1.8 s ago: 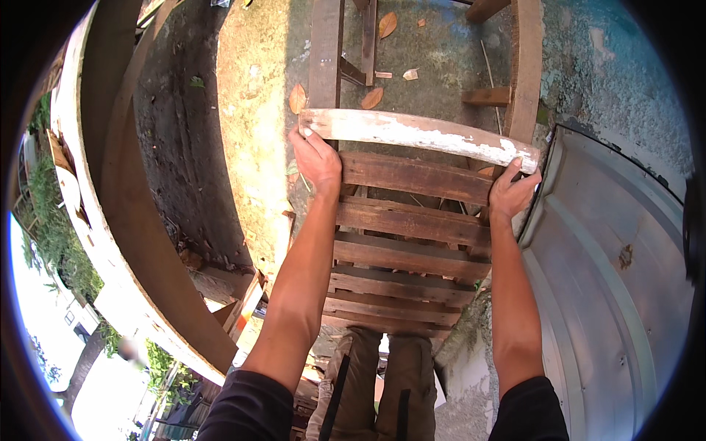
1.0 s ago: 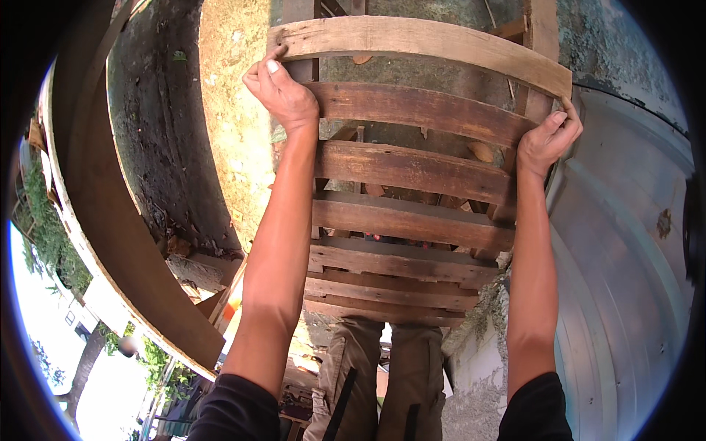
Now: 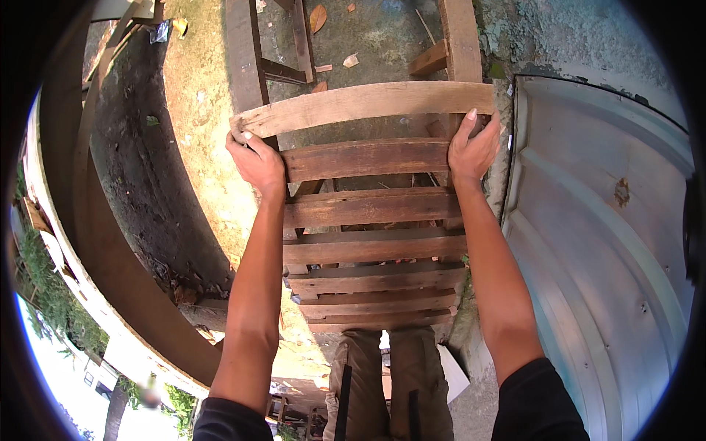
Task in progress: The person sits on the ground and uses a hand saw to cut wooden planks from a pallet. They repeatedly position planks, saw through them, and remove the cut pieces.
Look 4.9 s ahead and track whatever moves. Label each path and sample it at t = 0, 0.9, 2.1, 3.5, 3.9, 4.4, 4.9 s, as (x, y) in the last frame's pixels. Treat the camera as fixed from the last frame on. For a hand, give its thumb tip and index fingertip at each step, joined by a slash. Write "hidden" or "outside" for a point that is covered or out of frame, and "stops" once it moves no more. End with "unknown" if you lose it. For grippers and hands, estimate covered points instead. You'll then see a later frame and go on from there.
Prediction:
left hand: (248, 132)/(233, 131) (245, 132)/(221, 130) (241, 137)/(237, 138) (284, 119)/(236, 135) (247, 129)/(232, 131) (235, 133)/(232, 132) (234, 139)/(246, 142)
right hand: (471, 112)/(496, 109) (471, 118)/(501, 107) (460, 124)/(498, 110) stops

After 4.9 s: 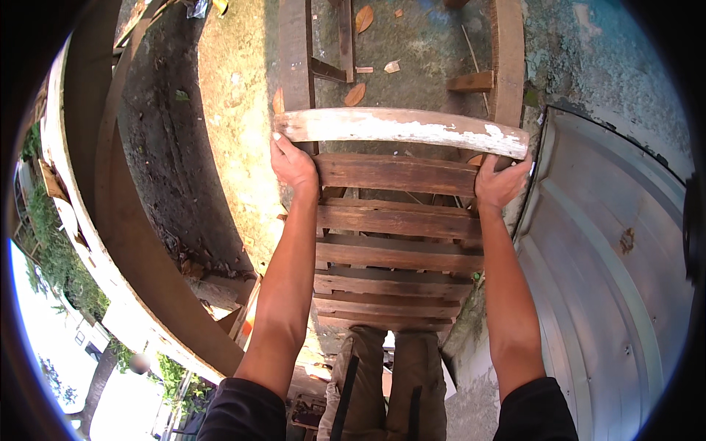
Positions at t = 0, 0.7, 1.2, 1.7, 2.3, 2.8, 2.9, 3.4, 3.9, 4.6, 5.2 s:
wooden plank with peeling white paint: (403, 125) (407, 123) (407, 121) (406, 123) (408, 116) (428, 133) (428, 133) (428, 133) (428, 133) (428, 133) (413, 128)
hand saw with orange handle: hidden hidden hidden hidden hidden hidden hidden (464, 299) (459, 276) (498, 371) (482, 403)
left hand: (276, 134)/(286, 137) (277, 130)/(286, 132) (276, 128)/(282, 131) (275, 131)/(285, 132) (267, 115)/(262, 110) (419, 318)/(425, 299) (425, 322)/(434, 305) (419, 313)/(430, 298) unknown
right hand: (493, 152)/(527, 150) (495, 154)/(528, 150) (495, 152)/(525, 148) (496, 149)/(528, 147) (500, 149)/(538, 150) (438, 336)/(452, 332) (441, 337)/(451, 333) (425, 288)/(417, 282) (427, 261)/(423, 257) (477, 353)/(475, 348) (461, 362)/(451, 353)

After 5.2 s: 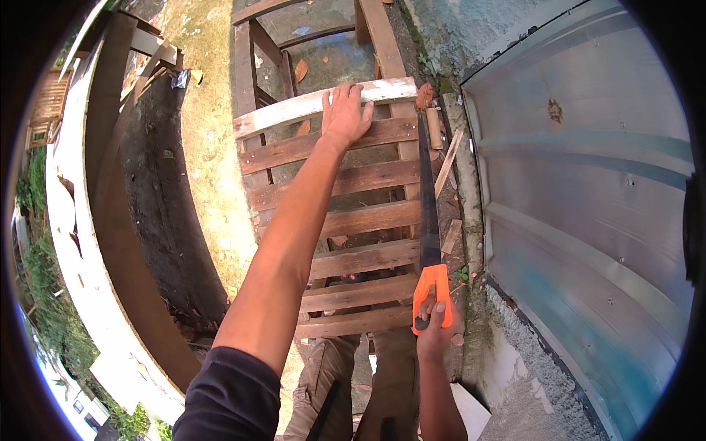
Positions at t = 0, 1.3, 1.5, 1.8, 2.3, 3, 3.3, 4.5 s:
hand saw with orange handle: (430, 232) (396, 64) (395, 70) (394, 78) (391, 63) (389, 78) (389, 62) (411, 125)
left hand: (369, 105)/(358, 88) (380, 97)/(360, 96) (382, 95)/(361, 95) (382, 94)/(361, 94) (383, 95)/(362, 95) (381, 98)/(361, 98) (383, 96)/(363, 96) (376, 82)/(356, 70)
right hand: (441, 299)/(429, 302) (408, 187)/(407, 194) (406, 178)/(405, 190) (411, 173)/(409, 191) (404, 166)/(403, 180) (418, 197)/(415, 211) (405, 157)/(400, 166) (433, 163)/(425, 178)

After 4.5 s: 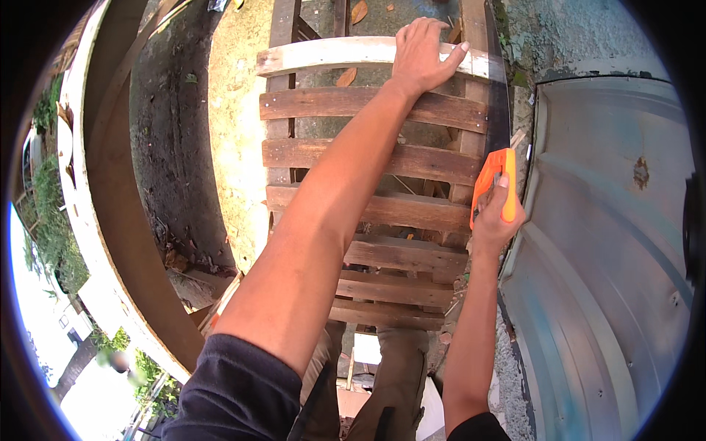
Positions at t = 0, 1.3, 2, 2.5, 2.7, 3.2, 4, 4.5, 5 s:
hand saw with orange handle: (499, 123) (283, 99) (281, 104) (283, 97) (286, 96) (284, 121) (374, 208) (370, 251) (402, 268)
left hand: (460, 50)/(437, 27) (303, 47)/(298, 68) (303, 49)/(299, 68) (303, 49)/(299, 69) (302, 49)/(300, 67) (301, 50)/(299, 69) (264, 57)/(280, 51) (286, 50)/(271, 38) (273, 57)/(273, 56)
right hand: (504, 176)/(486, 189) (267, 155)/(275, 164) (265, 154)/(270, 167) (268, 147)/(271, 161) (269, 151)/(272, 160) (268, 169)/(271, 182) (330, 289)/(339, 296) (346, 327)/(352, 328) (374, 344)/(373, 346)

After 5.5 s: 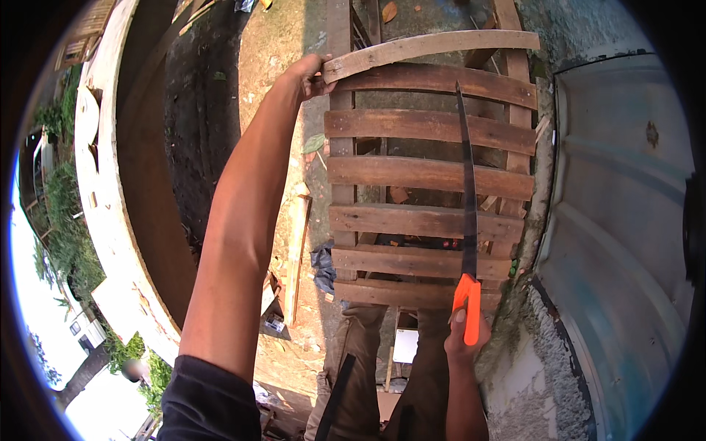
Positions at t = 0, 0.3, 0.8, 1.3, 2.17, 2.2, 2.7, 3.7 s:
wooden plank with peeling white paint: (430, 44) (432, 47) (426, 45) (432, 49) (449, 81) (449, 82) (452, 83) (463, 83)
hand saw with orange handle: (470, 229) (472, 227) (470, 228) (468, 227) (495, 229) (494, 230) (501, 226) (520, 202)
left hand: (330, 56)/(333, 66) (344, 58)/(342, 71) (340, 69)/(332, 80) (348, 78)/(347, 91) (392, 155)/(368, 127) (395, 158)/(371, 131) (419, 171)/(392, 138) (448, 179)/(417, 164)
right hand: (458, 311)/(457, 317) (459, 308)/(459, 314) (460, 307)/(462, 314) (461, 303)/(461, 310) (479, 298)/(476, 304) (478, 298)/(476, 304) (486, 291)/(481, 300) (470, 264)/(491, 265)

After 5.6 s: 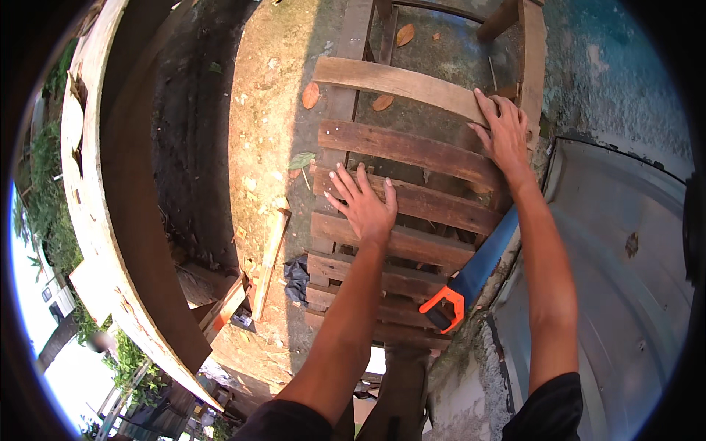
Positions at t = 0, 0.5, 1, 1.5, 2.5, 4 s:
wooden plank with peeling white paint: (425, 89) (433, 85) (431, 86) (437, 88) (447, 94) (440, 106)
left hand: (385, 183)/(356, 168) (384, 177)/(356, 162) (383, 173)/(354, 158) (381, 176)/(354, 161) (331, 75)/(315, 82) (320, 90)/(321, 97)
right hand: (475, 126)/(479, 92) (506, 128)/(540, 113) (495, 122)/(519, 96) (506, 132)/(539, 110) (514, 138)/(553, 143) (522, 157)/(546, 148)

